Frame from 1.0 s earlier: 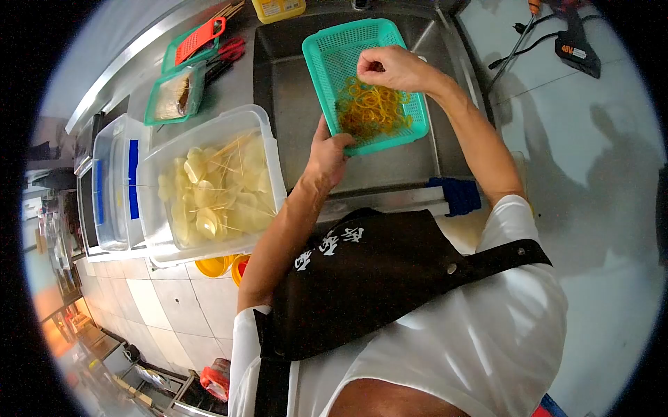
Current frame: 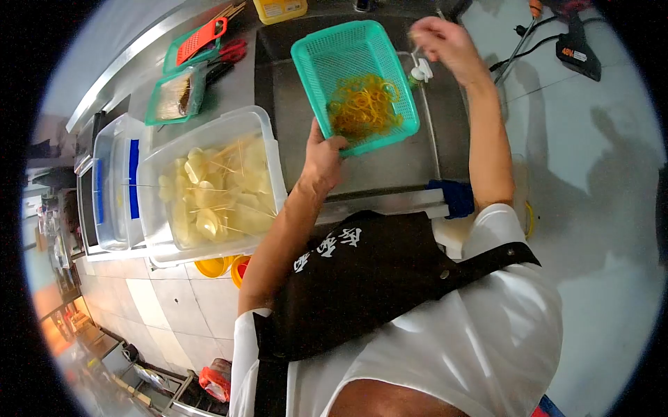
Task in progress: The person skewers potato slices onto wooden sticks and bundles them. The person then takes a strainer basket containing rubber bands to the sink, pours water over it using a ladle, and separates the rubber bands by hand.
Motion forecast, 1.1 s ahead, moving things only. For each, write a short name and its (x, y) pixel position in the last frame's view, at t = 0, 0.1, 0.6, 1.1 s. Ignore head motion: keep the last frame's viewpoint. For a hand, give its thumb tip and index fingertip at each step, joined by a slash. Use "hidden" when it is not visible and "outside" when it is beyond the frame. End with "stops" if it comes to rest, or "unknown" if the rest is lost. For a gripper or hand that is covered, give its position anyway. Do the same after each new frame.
green strainer basket with rubber bands: (355, 87) (351, 83) (343, 81) (250, 73)
left hand: (349, 140)/(336, 110) (347, 140)/(334, 109) (346, 123)/(328, 105) (352, 172)/(349, 157)
right hand: (412, 40)/(409, 40) (429, 66)/(424, 64) (389, 94)/(390, 95) (278, 79)/(286, 82)

